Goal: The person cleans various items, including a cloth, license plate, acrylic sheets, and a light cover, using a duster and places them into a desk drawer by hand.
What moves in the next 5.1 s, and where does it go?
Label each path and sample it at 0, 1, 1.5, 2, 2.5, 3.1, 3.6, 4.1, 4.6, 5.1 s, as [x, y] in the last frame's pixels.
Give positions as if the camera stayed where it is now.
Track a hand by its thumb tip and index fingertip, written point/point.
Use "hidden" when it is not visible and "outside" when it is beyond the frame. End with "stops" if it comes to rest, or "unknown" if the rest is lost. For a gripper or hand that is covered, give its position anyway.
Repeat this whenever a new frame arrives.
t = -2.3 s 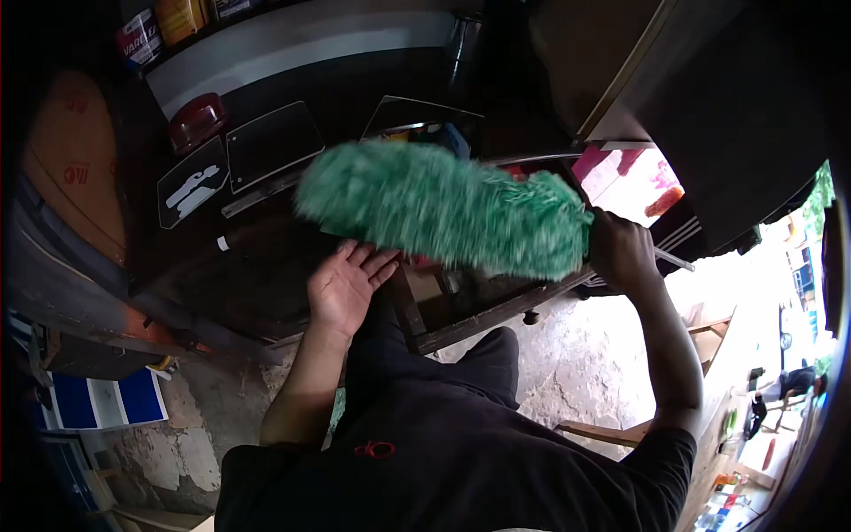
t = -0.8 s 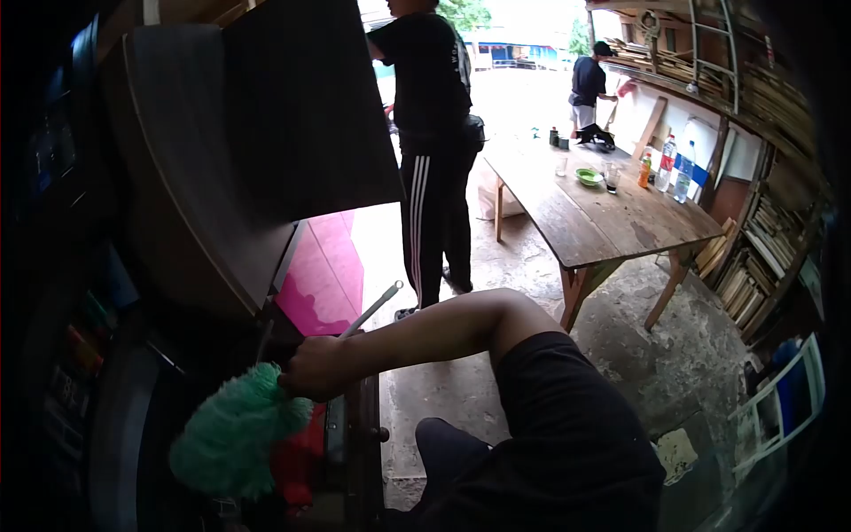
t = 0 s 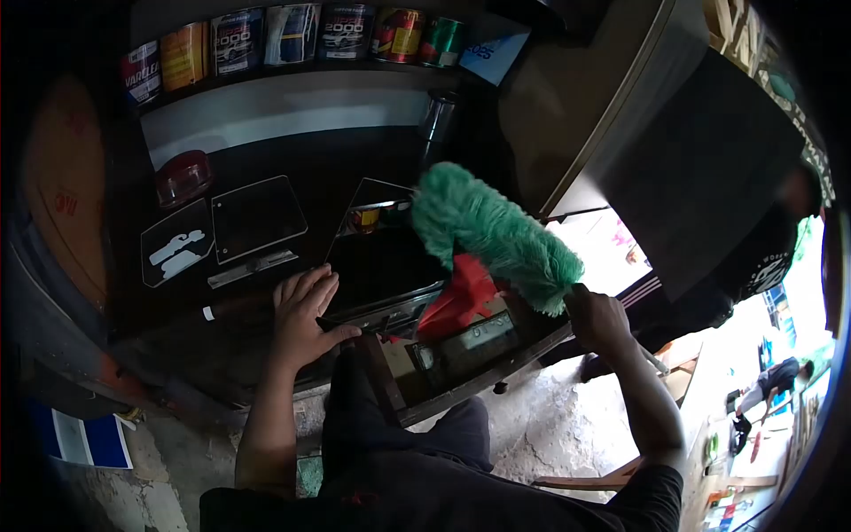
green fluffy duster: [497, 239] [435, 246] [427, 259] [411, 279] [406, 288] [447, 249] [465, 230] [572, 244] [396, 283] [479, 241]
blue-backed glossy acrylic sheet: [383, 253] [344, 286] [382, 252] [395, 217] [405, 216] [375, 283] [388, 272] [415, 239] [377, 211] [357, 239]
left hand: [360, 332]/[335, 277] [357, 332]/[331, 279] [359, 332]/[333, 280] [359, 331]/[332, 279] [358, 328]/[332, 284] [358, 327]/[337, 276] [361, 329]/[337, 280] [363, 282]/[364, 261] [289, 252]/[297, 237] [294, 261]/[309, 252]
right hand: [570, 308]/[575, 298] [542, 303]/[547, 298] [539, 306]/[545, 303] [542, 315]/[547, 314] [537, 319]/[540, 312] [543, 298]/[546, 295] [537, 282]/[542, 279] [594, 328]/[584, 320] [510, 377]/[511, 372] [531, 346]/[529, 343]

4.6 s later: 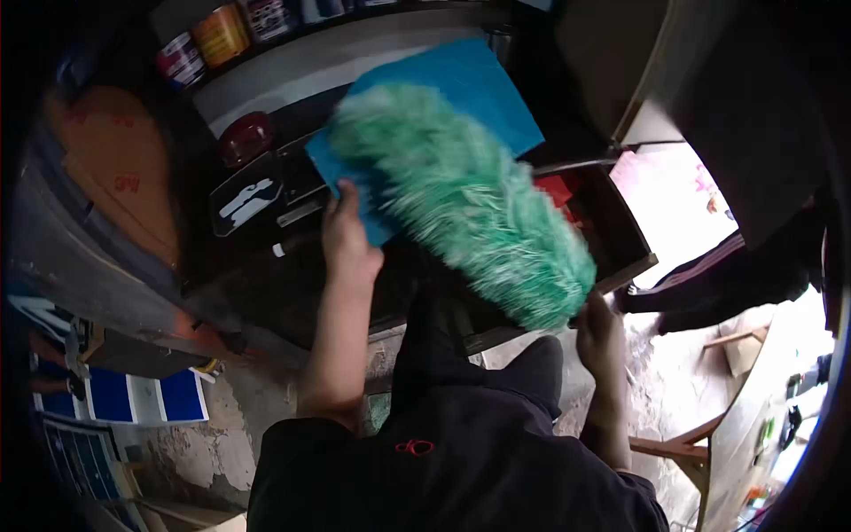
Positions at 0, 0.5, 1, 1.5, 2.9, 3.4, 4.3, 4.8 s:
green fluffy duster: [465, 206] [548, 161] [602, 168] [636, 188] [616, 185] [639, 218] [646, 237] [640, 234]
blue-backed glossy acrylic sheet: [432, 126] [420, 159] [449, 155] [472, 149] [488, 150] stops
plain clear acrylic sheet with holes: [299, 166] [299, 166] [299, 166] [299, 166] [341, 145] stops
narrow metal strip: [303, 210] [303, 210] [303, 210] [303, 210] [303, 210] [363, 185] [496, 283] hidden
left hand: [349, 178]/[359, 166] [357, 188]/[374, 181] [371, 182]/[388, 178] [407, 149]/[417, 152] [341, 173]/[323, 148] [350, 181]/[340, 170] [483, 279]/[496, 272] [469, 287]/[479, 287]
right hand: [583, 309]/[586, 304] [606, 276]/[605, 273] [635, 260]/[635, 261] [653, 296]/[650, 291] [644, 306]/[637, 298] [646, 314]/[641, 309] stops

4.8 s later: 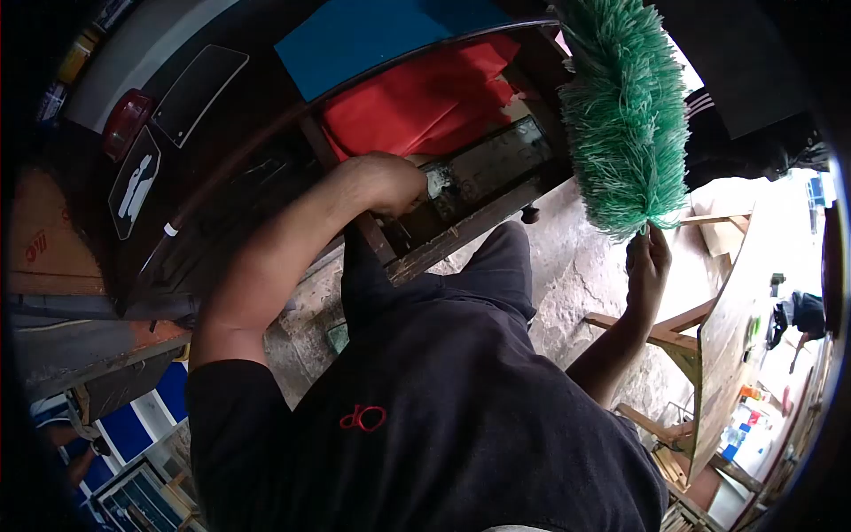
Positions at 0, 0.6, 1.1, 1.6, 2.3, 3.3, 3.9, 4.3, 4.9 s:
green fluffy duster: [625, 120] [613, 85] [591, 75] [569, 63] [393, 77] [417, 193] [339, 88] outside outside
red translucent light cover: [126, 124] [126, 124] [132, 114] [107, 100] [260, 170] [240, 126] [256, 180] [255, 153] [169, 205]
left hand: [390, 211]/[404, 207] [339, 179]/[344, 168] [118, 115]/[92, 106] [87, 99]/[71, 101] [130, 205]/[166, 134] [147, 211]/[186, 145] [181, 224]/[136, 178] [183, 243]/[121, 200] [105, 322]/[102, 245]
right hand: [642, 228]/[634, 218] [641, 232]/[638, 218] [650, 233]/[648, 222] [641, 219]/[637, 215] [736, 195]/[726, 178] [778, 247]/[773, 232] unknown

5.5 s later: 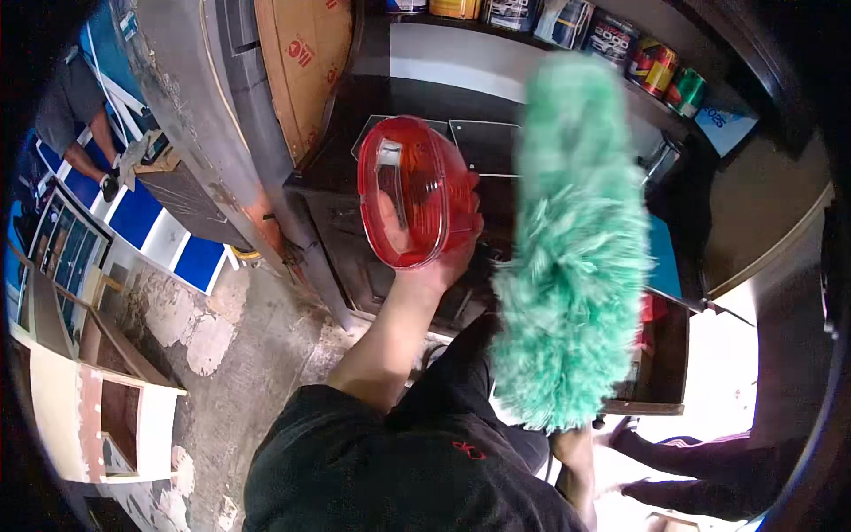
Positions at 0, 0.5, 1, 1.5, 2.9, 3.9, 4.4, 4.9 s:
green fluffy duster: [574, 259] [596, 252] [581, 260] [521, 257] [514, 255] [592, 258] [672, 255] [571, 271]
red translucent light cover: [414, 192] [424, 170] [451, 147] hidden hidden [444, 178] [491, 221] [479, 209]
left hand: [371, 197]/[451, 166] [399, 179]/[427, 148] [439, 165]/[440, 140] [448, 191]/[472, 183] [446, 163]/[493, 153] [415, 169]/[463, 141] [440, 213]/[482, 169] [520, 235]/[471, 163]
right hand: [555, 411]/[564, 387] [554, 412]/[559, 387] [576, 398]/[569, 382] [579, 417]/[583, 388] [559, 417]/[581, 382] [577, 434]/[592, 406] [614, 434]/[632, 407] [591, 435]/[627, 400]

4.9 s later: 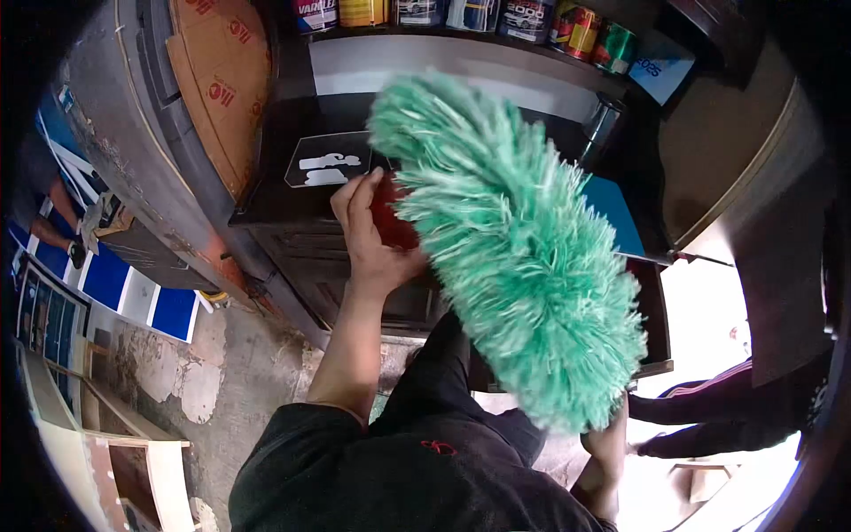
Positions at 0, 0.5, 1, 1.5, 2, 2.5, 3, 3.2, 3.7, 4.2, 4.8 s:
green fluffy duster: [516, 253] [442, 279] [525, 266] [741, 403] [726, 413] [741, 378] [740, 367] [742, 360] [721, 315] [495, 228] [545, 219]
red translucent light cover: [394, 213] [383, 203] [374, 195] [604, 326] [622, 328] [584, 165] [524, 131] stops
clear acrylic sheet with stickers: [328, 161] [328, 161] [328, 161] [328, 161] [328, 161] [328, 161] [328, 161] [328, 161] [315, 201] [396, 234] [379, 224]
left hand: [442, 229]/[375, 170] [321, 194]/[348, 156] [381, 186]/[374, 155] [612, 337]/[621, 285] [623, 348]/[636, 307] [590, 175]/[592, 127] [534, 135]/[532, 104] [492, 127]/[488, 95] [328, 231]/[338, 195] [340, 214]/[380, 194] [341, 219]/[367, 201]
right hand: [572, 414]/[602, 373] [538, 414]/[543, 385] [568, 427]/[582, 401] [669, 465]/[662, 465] [632, 481]/[644, 480] [643, 470]/[650, 469] [684, 429]/[684, 422] [675, 440]/[672, 435] [639, 442]/[653, 433] [558, 377]/[560, 363] [585, 393]/[583, 376]

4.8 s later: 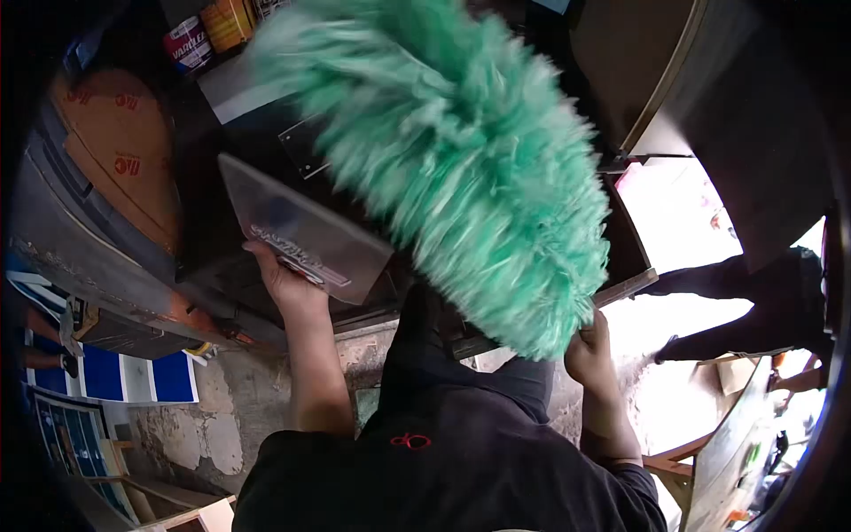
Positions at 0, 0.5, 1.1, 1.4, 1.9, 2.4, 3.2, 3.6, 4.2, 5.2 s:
green fluffy duster: [459, 166] [344, 296] [393, 258] [401, 261] [453, 212] [411, 250] [716, 260] [697, 236] [703, 274] [693, 249]
clear acrylic sheet with stickers: [303, 229] [267, 332] [283, 298] [282, 293] [336, 221] [331, 259] [516, 254] [466, 214] [486, 202] [477, 218]
left hand: [257, 242]/[275, 215] [289, 227]/[316, 199] [291, 226]/[311, 203] [274, 236]/[296, 214] [279, 232]/[297, 216] [275, 244]/[305, 226] [487, 242]/[499, 240] [455, 205]/[454, 205] [463, 207]/[462, 202] [490, 264]/[483, 230]
right hand: [559, 328]/[551, 312] [494, 356]/[487, 345] [507, 365]/[496, 348] [523, 355]/[518, 343] [528, 332]/[528, 324] [547, 331]/[545, 317] [661, 357]/[662, 349] [653, 350]/[655, 338] [653, 364]/[657, 353] [650, 365]/[653, 352]

